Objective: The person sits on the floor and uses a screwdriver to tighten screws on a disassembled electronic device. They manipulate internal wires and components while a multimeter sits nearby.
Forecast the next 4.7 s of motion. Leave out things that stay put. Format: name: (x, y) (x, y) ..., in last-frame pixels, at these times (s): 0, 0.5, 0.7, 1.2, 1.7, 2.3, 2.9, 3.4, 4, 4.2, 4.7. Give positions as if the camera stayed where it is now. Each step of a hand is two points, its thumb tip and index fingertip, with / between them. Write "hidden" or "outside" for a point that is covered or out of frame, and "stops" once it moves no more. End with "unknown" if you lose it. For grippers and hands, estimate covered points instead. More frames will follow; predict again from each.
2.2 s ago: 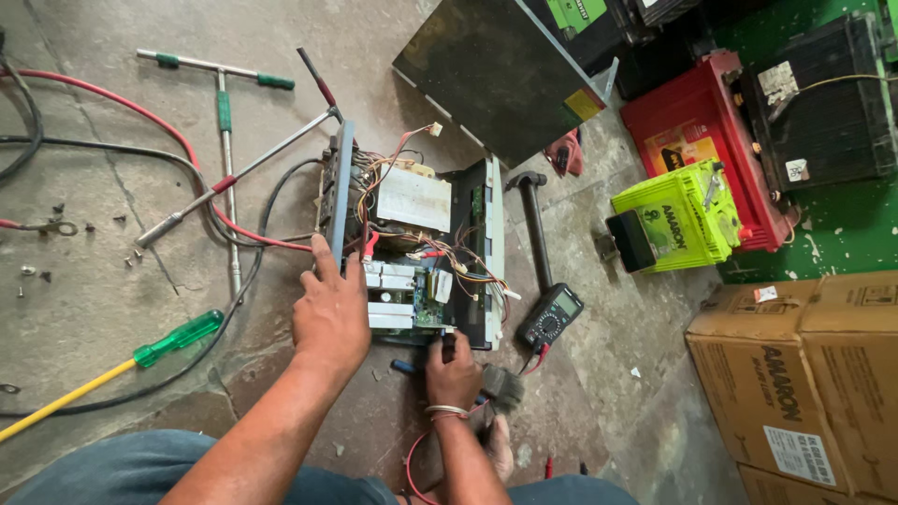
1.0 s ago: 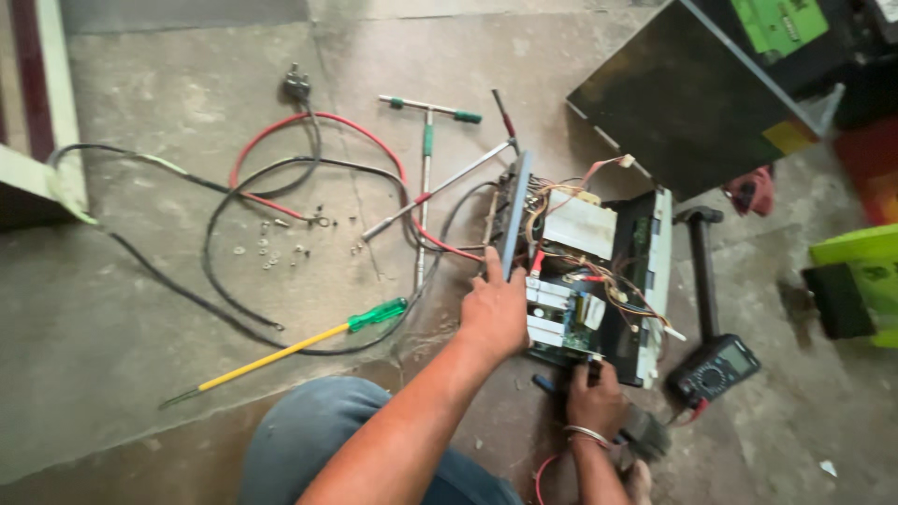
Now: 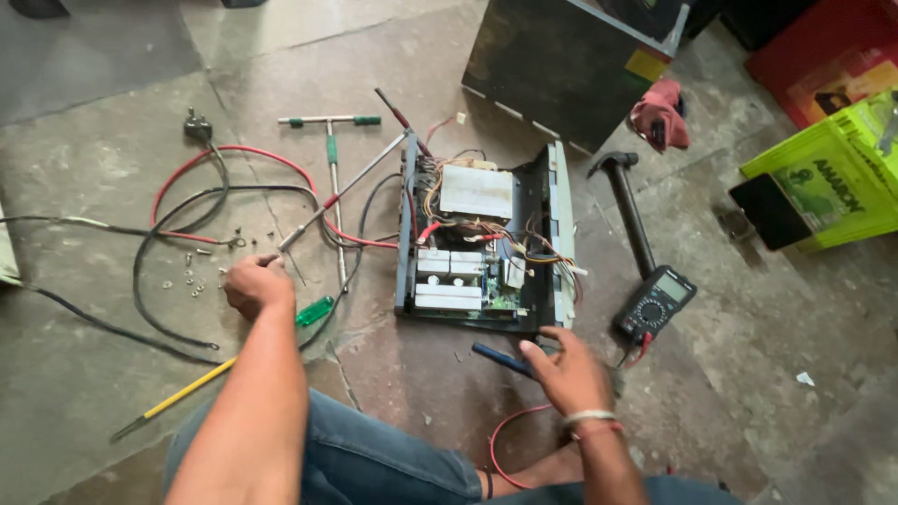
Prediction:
small screw: hidden hidden (445, 354) (452, 359) (426, 324) hidden hidden hidden hidden hidden hidden
left hand: (278, 261)/(270, 256) (312, 244)/(309, 239) (438, 354)/(429, 340) (449, 356)/(440, 345) (417, 317)/(389, 236) (413, 313)/(389, 236) (398, 313)/(393, 236) (404, 320)/(415, 261) (415, 317)/(416, 284) stops
right hand: (522, 345)/(543, 331) (480, 339)/(479, 339) (458, 358)/(448, 349) (460, 360)/(452, 355) (432, 330)/(437, 326) (426, 320)/(426, 316) (423, 325)/(426, 323) (428, 332)/(427, 335) (446, 332)/(444, 333) (441, 332)/(437, 332) (437, 330)/(431, 329)

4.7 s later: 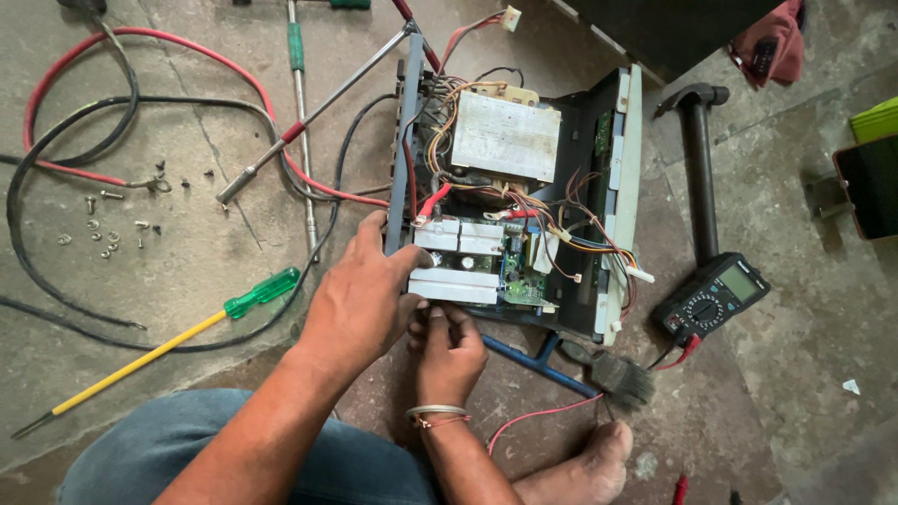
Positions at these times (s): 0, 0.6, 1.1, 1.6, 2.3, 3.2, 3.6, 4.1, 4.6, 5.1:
open inverter chassis with transformer and circuit board: (512, 199) (510, 199) (509, 199) (507, 199) (505, 199) (502, 199) (495, 201) (485, 201) (478, 201) (475, 204)
left hand: (414, 301)/(417, 257) (412, 308)/(415, 263) (407, 298)/(419, 261) (406, 297)/(420, 261) (406, 294)/(421, 258) (406, 299)/(413, 262) (399, 296)/(410, 263) (392, 294)/(395, 268) (385, 284)/(394, 270) (385, 285)/(395, 273)
right hand: (439, 310)/(432, 307) (431, 309)/(425, 306) (436, 309)/(431, 305) (430, 305)/(428, 304) (431, 303)/(428, 304) (430, 304)/(426, 303) (421, 309)/(425, 307) (412, 309)/(424, 315) (414, 314)/(428, 329) (412, 325)/(423, 325)

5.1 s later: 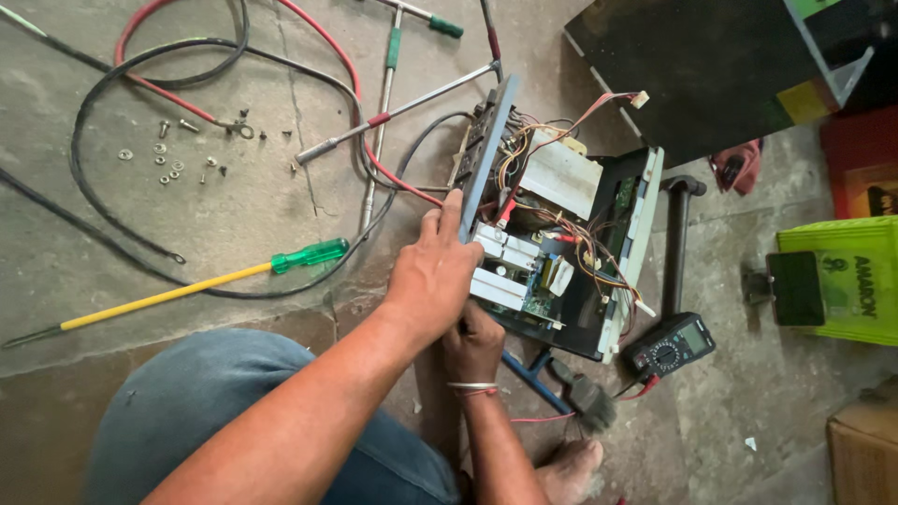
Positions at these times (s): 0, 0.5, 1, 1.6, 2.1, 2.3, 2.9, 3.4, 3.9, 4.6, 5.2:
right hand: (445, 310)/(454, 313) (455, 302)/(453, 314) (459, 290)/(454, 304) (469, 287)/(467, 298) (463, 294)/(464, 312) (461, 296)/(455, 311) (464, 289)/(465, 304) (461, 277)/(457, 295) (460, 297)/(455, 307) (456, 320)/(462, 309) (451, 325)/(456, 312)

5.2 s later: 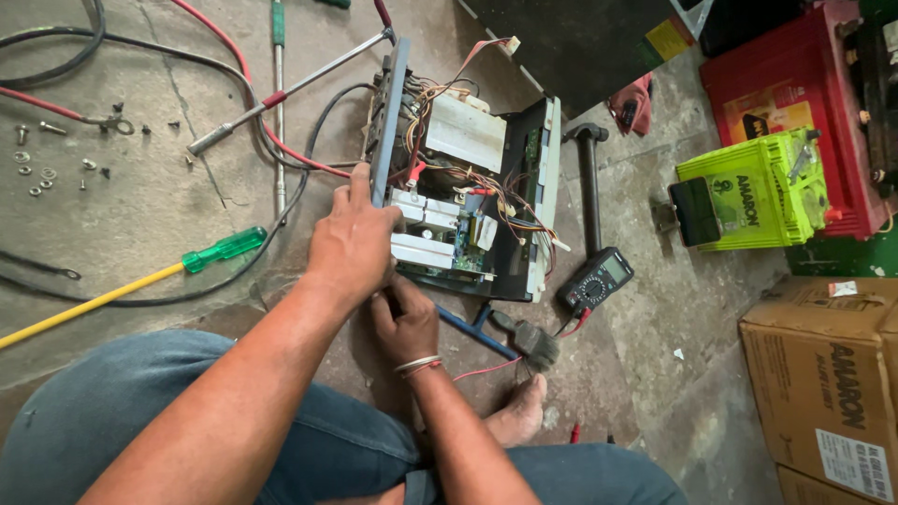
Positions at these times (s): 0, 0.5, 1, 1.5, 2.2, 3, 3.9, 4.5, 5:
right hand: (378, 293)/(382, 280) (371, 293)/(379, 289) (378, 287)/(381, 280) (380, 276)/(387, 283) (382, 264)/(389, 278) (382, 272)/(388, 281) (384, 265)/(389, 277) (383, 264)/(389, 278) (377, 270)/(386, 282)

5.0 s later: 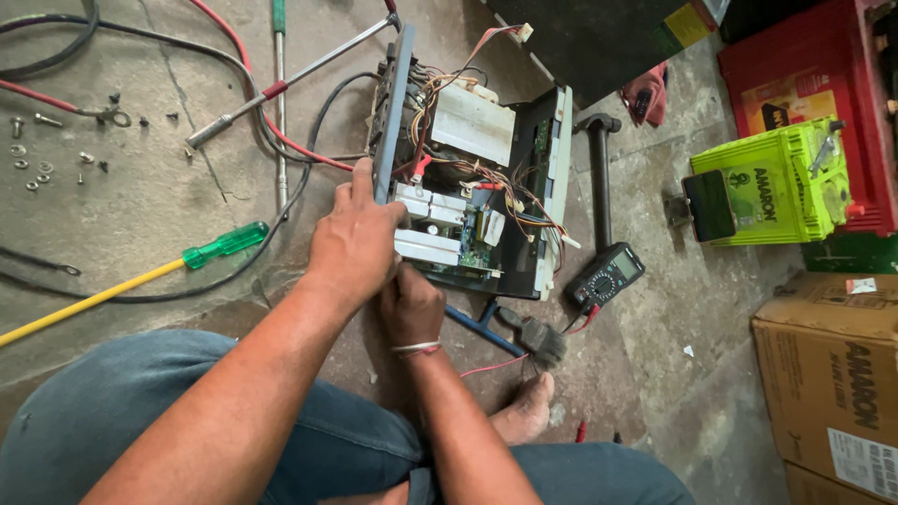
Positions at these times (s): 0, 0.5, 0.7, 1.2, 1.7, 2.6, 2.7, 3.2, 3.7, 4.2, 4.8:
open inverter chassis with transformer and circuit board: (473, 174) (473, 176) (476, 174) (474, 173) (481, 174) (478, 174) (476, 171) (473, 182) stops
left hand: (383, 241)/(397, 218) (383, 239)/(397, 216) (383, 238)/(397, 217) (387, 231)/(395, 217) (391, 223)/(396, 216) (389, 224)/(398, 215) (389, 225)/(400, 214) (379, 243)/(399, 216) (388, 243)/(403, 217) stops
right hand: (386, 268)/(394, 281) (390, 260)/(383, 272) (391, 258)/(381, 275) (394, 252)/(392, 268) (391, 254)/(392, 267) (394, 254)/(394, 267) (399, 256)/(392, 271) (398, 269)/(389, 274) (402, 267)/(395, 261) (400, 265)/(394, 264) (382, 268)/(378, 274)

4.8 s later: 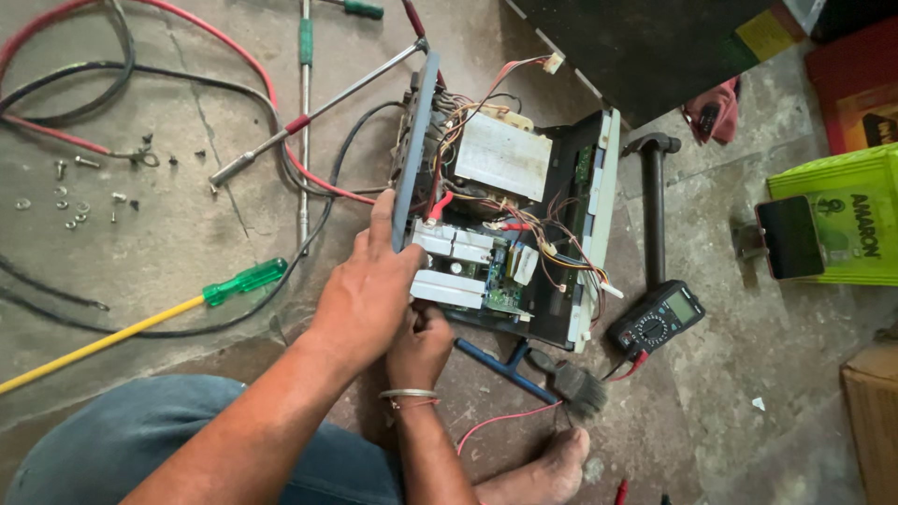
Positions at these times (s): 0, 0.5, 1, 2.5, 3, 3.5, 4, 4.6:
open inverter chassis with transformer and circuit board: (504, 215) (501, 207) (512, 191) (496, 208) (499, 200) stops
long yellow screwdriver with green handle: (133, 330) (133, 330) (133, 330) (133, 330) (133, 330) (67, 323) (267, 318) (531, 463)
small screw: hidden hidden hidden (440, 327) (346, 302) hidden hidden hidden
left hand: (403, 281)/(412, 260) (396, 275)/(403, 258) (408, 262)/(411, 252) (401, 313)/(418, 293) (305, 323)/(325, 282) outside (194, 172)/(195, 157) (200, 195)/(201, 199)
right hand: (407, 305)/(404, 311) (409, 302)/(410, 309) (424, 283)/(423, 290) (448, 330)/(446, 346) (372, 298)/(365, 319) (238, 258)/(227, 223) (348, 365)/(339, 326) outside

